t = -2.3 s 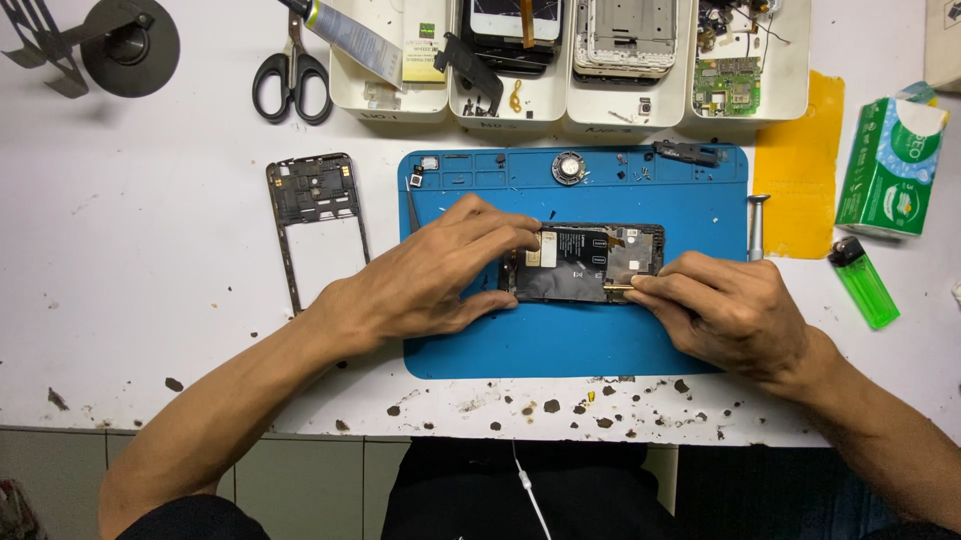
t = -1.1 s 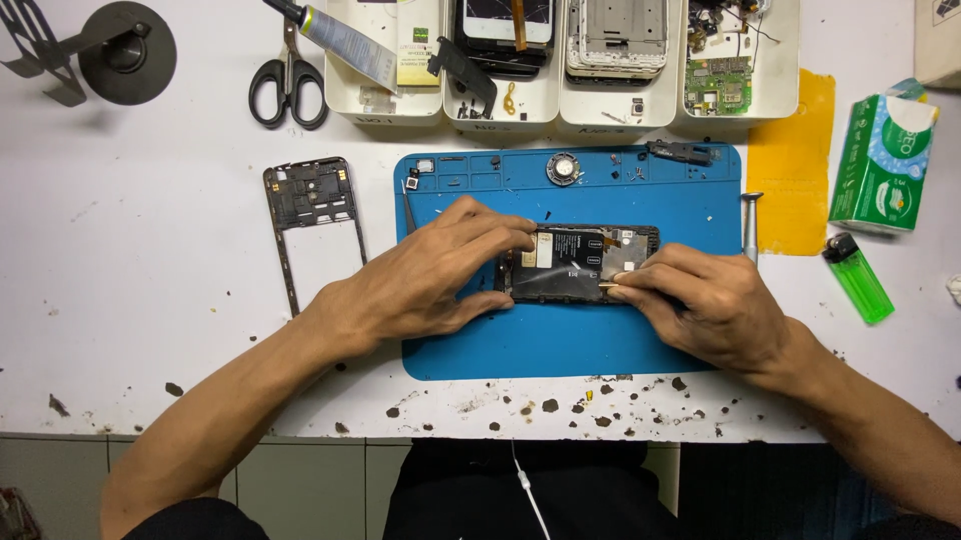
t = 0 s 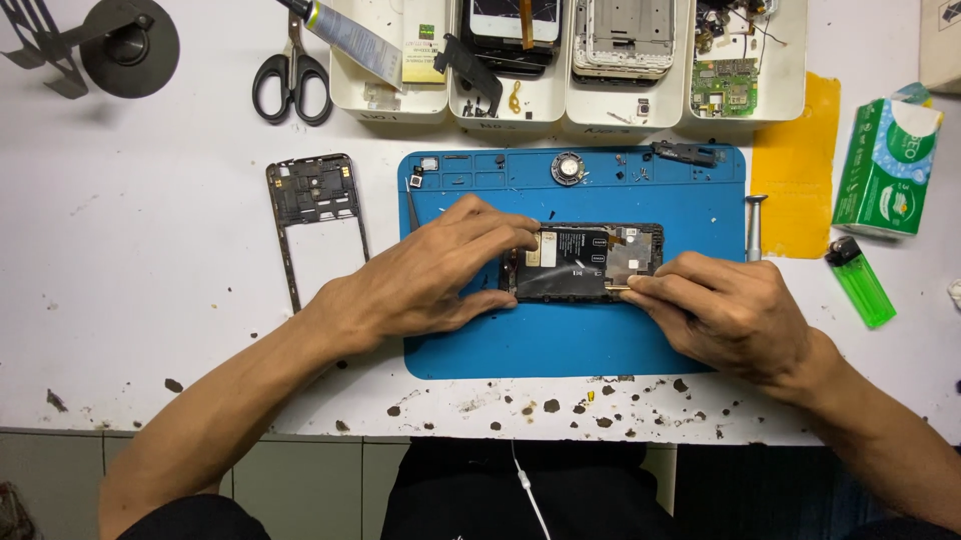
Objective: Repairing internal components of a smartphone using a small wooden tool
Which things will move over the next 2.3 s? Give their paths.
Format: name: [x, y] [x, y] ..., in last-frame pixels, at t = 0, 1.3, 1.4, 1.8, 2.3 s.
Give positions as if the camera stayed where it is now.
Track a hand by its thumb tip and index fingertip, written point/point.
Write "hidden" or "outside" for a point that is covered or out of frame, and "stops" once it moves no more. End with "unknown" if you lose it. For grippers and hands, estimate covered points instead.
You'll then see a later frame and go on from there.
left hand: [513, 309]/[530, 248] [515, 308]/[532, 247] [515, 308]/[532, 247] [515, 308]/[530, 250] [524, 281]/[517, 269]

